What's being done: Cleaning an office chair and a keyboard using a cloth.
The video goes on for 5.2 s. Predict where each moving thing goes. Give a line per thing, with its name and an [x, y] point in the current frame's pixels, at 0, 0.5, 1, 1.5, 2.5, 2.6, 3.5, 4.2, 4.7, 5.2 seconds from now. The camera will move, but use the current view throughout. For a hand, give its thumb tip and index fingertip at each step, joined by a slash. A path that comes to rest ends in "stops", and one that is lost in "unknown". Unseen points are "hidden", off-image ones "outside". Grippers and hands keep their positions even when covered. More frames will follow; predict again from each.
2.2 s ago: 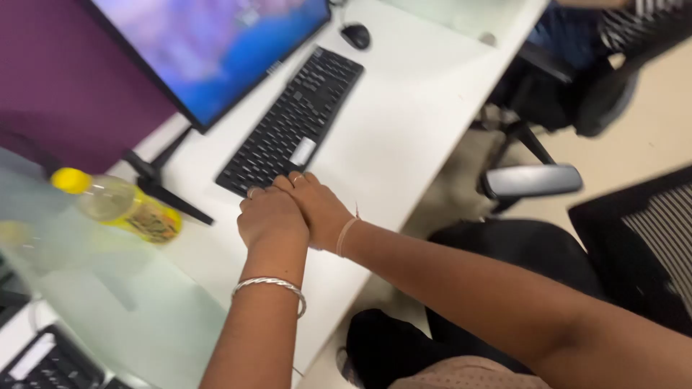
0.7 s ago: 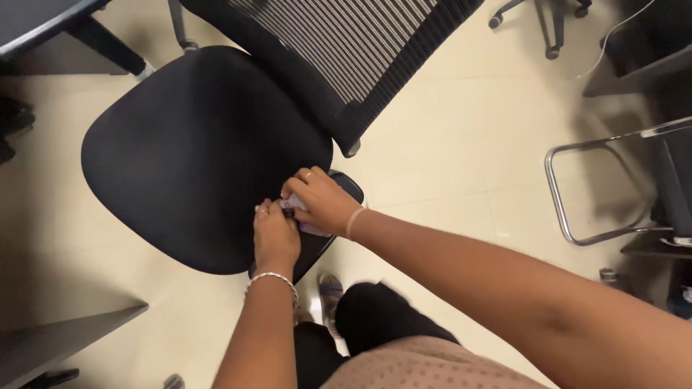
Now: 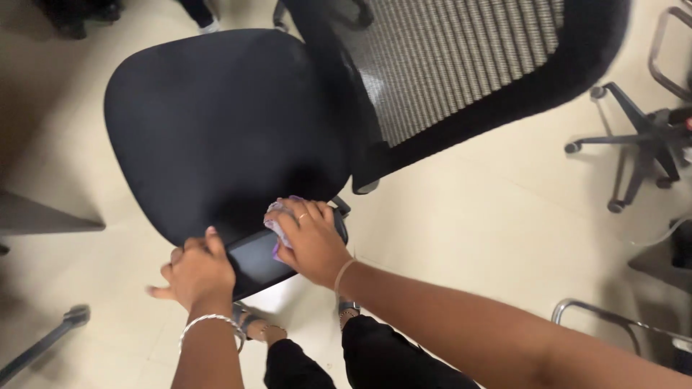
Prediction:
black mesh-back office chair: [319, 140] [244, 122] [216, 123] [371, 156] [573, 154] [565, 159] [238, 184] outside hidden outside
purple and white cloth: [279, 227] [302, 227] [245, 227] [318, 235] [457, 158] [463, 140] hidden hidden [32, 42] hidden
left hand: [209, 231]/[202, 243] [175, 219]/[196, 226] [154, 200]/[183, 206] [277, 191]/[283, 190] [460, 92]/[419, 51] [443, 104]/[409, 71] outside outside outside outside
right hand: [276, 250]/[268, 219] [306, 221]/[294, 202] [247, 246]/[232, 226] [326, 245]/[312, 232] [444, 164]/[440, 149] [453, 146]/[446, 130] [190, 204]/[150, 202] [123, 183]/[109, 187] [39, 42]/outside unknown

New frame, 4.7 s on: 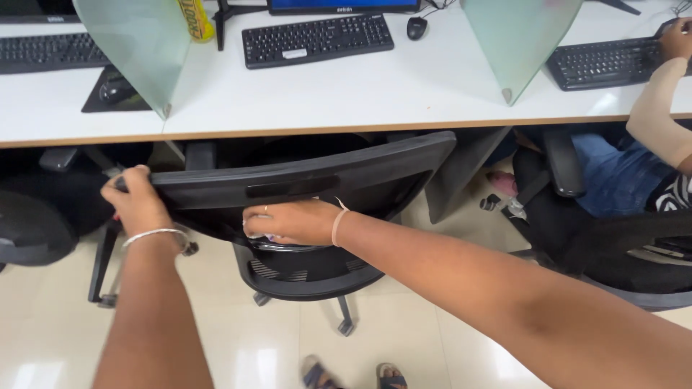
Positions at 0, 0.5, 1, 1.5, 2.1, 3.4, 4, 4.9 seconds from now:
black mesh-back office chair: [308, 216] [320, 184] [324, 175] [331, 174] [333, 171] [316, 184] [362, 165] [376, 170]
purple and white cloth: [270, 238] [203, 127] [197, 130] [245, 126] [312, 119] [252, 139] [366, 128] [369, 98]
left hand: [139, 167]/[128, 170] [170, 116]/[168, 135] [165, 128]/[182, 139] [159, 137]/[188, 143] [188, 123]/[202, 135] [181, 106]/[181, 115] [312, 104]/[317, 113] [318, 110]/[318, 119]
right hand: [273, 238]/[255, 233] [204, 163]/[183, 150] [209, 148]/[194, 117] [259, 138]/[250, 106] [311, 145]/[310, 93] [281, 162]/[250, 153] [384, 147]/[366, 148] [378, 118]/[364, 110]

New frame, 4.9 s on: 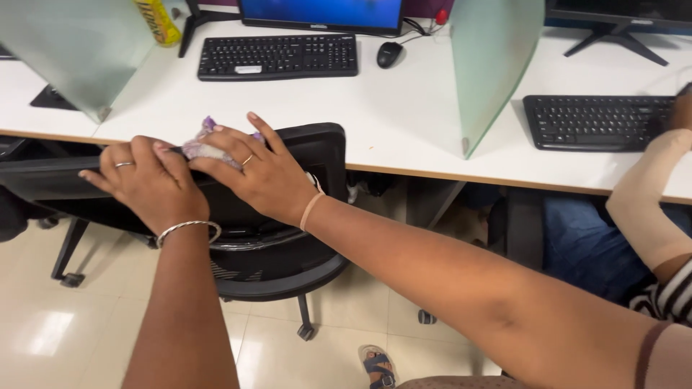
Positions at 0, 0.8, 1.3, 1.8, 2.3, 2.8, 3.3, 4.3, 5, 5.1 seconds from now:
black mesh-back office chair: [238, 221] [255, 195] [257, 178] [239, 170] [200, 167] [203, 176] [228, 167] [259, 167] [253, 188] [258, 191]
purple and white cloth: [211, 146] [255, 120] [260, 110] [268, 115] [154, 131] [140, 160] [166, 176] [206, 190] [214, 203] [214, 205]
left hand: [157, 151]/[166, 158] [218, 105]/[222, 113] [209, 95]/[217, 109] [208, 82]/[213, 100] [124, 124]/[142, 101] [129, 185]/[137, 178] [171, 208]/[174, 203] [188, 225]/[169, 209] [185, 210]/[165, 191] [185, 208]/[167, 190]
right hand: [225, 169]/[198, 160] [264, 145]/[244, 112] [267, 125]/[254, 88] [276, 121]/[258, 88] [185, 182]/[161, 166] [162, 182]/[147, 173] [182, 191]/[168, 185] [193, 207]/[186, 201] [192, 218]/[181, 210] [192, 218]/[181, 210]

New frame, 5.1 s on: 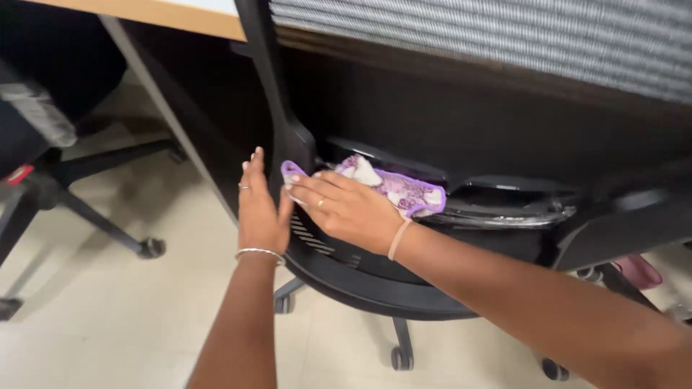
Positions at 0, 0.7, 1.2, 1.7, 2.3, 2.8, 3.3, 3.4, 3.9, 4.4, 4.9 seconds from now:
black mesh-back office chair: [454, 162] [450, 154] [456, 169] [447, 163] [439, 147] [437, 145] [435, 154] [436, 153] [439, 164] [434, 155] [433, 153]
purple and white cloth: [373, 184] [379, 218] [384, 212] [341, 181] [312, 207] [309, 212] [320, 230] [335, 233] [384, 252] [374, 235] [355, 222]
left hand: [287, 187]/[256, 148] [299, 177]/[270, 149] [295, 183]/[272, 157] [298, 191]/[270, 170] [292, 194]/[266, 173] [293, 195]/[266, 174] [294, 196]/[267, 174] [296, 197]/[270, 172] [289, 209]/[286, 173] [284, 218]/[281, 177] [288, 214]/[280, 176]
right hand: [320, 208]/[299, 189] [330, 229]/[318, 215] [347, 221]/[329, 204] [297, 182]/[278, 154] [296, 175]/[273, 143] [301, 182]/[286, 148] [316, 215]/[295, 197] [328, 210]/[308, 189] [373, 218]/[370, 187] [367, 212]/[358, 183] [367, 194]/[371, 157]

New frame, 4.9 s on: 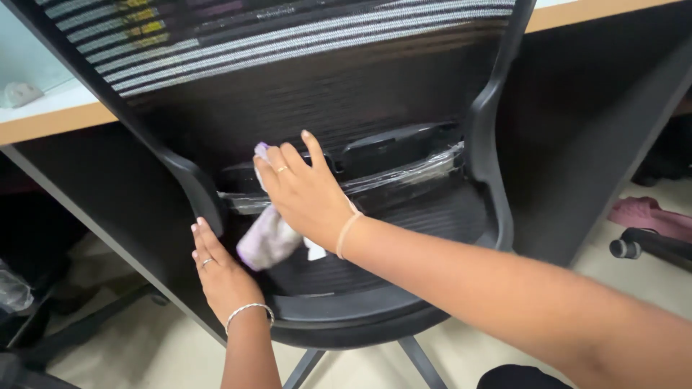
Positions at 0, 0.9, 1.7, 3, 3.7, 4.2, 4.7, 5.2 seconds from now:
purple and white cloth: [272, 225] [268, 209] [283, 229] [280, 230] [288, 214] [323, 234] [340, 235] [384, 221]
left hand: [225, 259]/[199, 218] [221, 259]/[197, 221] [221, 263]/[199, 221] [218, 264]/[191, 224] [222, 265]/[192, 226] [226, 264]/[199, 229] [309, 207]/[295, 188] [319, 197]/[304, 196]
right hand: [273, 194]/[256, 156] [227, 196]/[213, 165] [268, 207]/[259, 191] [253, 213]/[246, 192] [233, 211]/[229, 187] [298, 214]/[294, 187] [330, 213]/[326, 190] [355, 208]/[353, 181]

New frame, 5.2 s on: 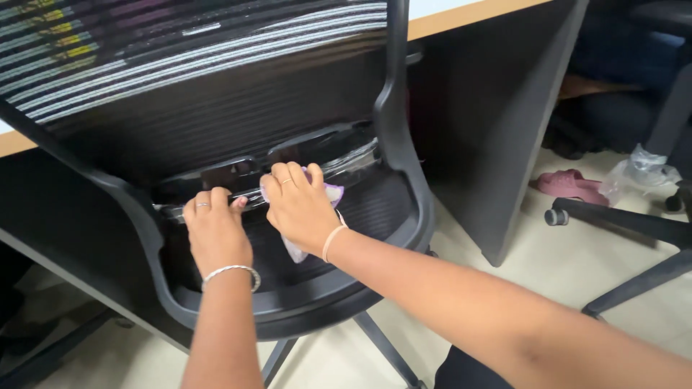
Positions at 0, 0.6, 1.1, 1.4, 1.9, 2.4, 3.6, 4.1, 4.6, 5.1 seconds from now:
black mesh-back office chair: [259, 157] [269, 146] [269, 148] [269, 150] [268, 149] [263, 152] [264, 155] [265, 152] stops
purple and white cloth: [303, 211] [232, 162] [214, 167] [231, 167] [297, 149] [319, 135] [288, 155] [307, 165] [298, 162] [317, 158]
left hand: [242, 196]/[229, 196] [240, 205]/[235, 188] [247, 195]/[235, 181] [244, 196]/[241, 182] [252, 192]/[236, 189] [290, 186]/[274, 172] [291, 190]/[271, 178] [279, 189]/[260, 179] [284, 186]/[267, 179] [293, 188]/[265, 182]
right hand: [275, 202]/[270, 178] [225, 176]/[196, 158] [219, 182]/[195, 172] [235, 188]/[202, 167] [307, 160]/[291, 131] [326, 151]/[315, 121] [304, 170]/[292, 154] [291, 181]/[285, 168] [288, 176]/[279, 162] [321, 173]/[312, 158]

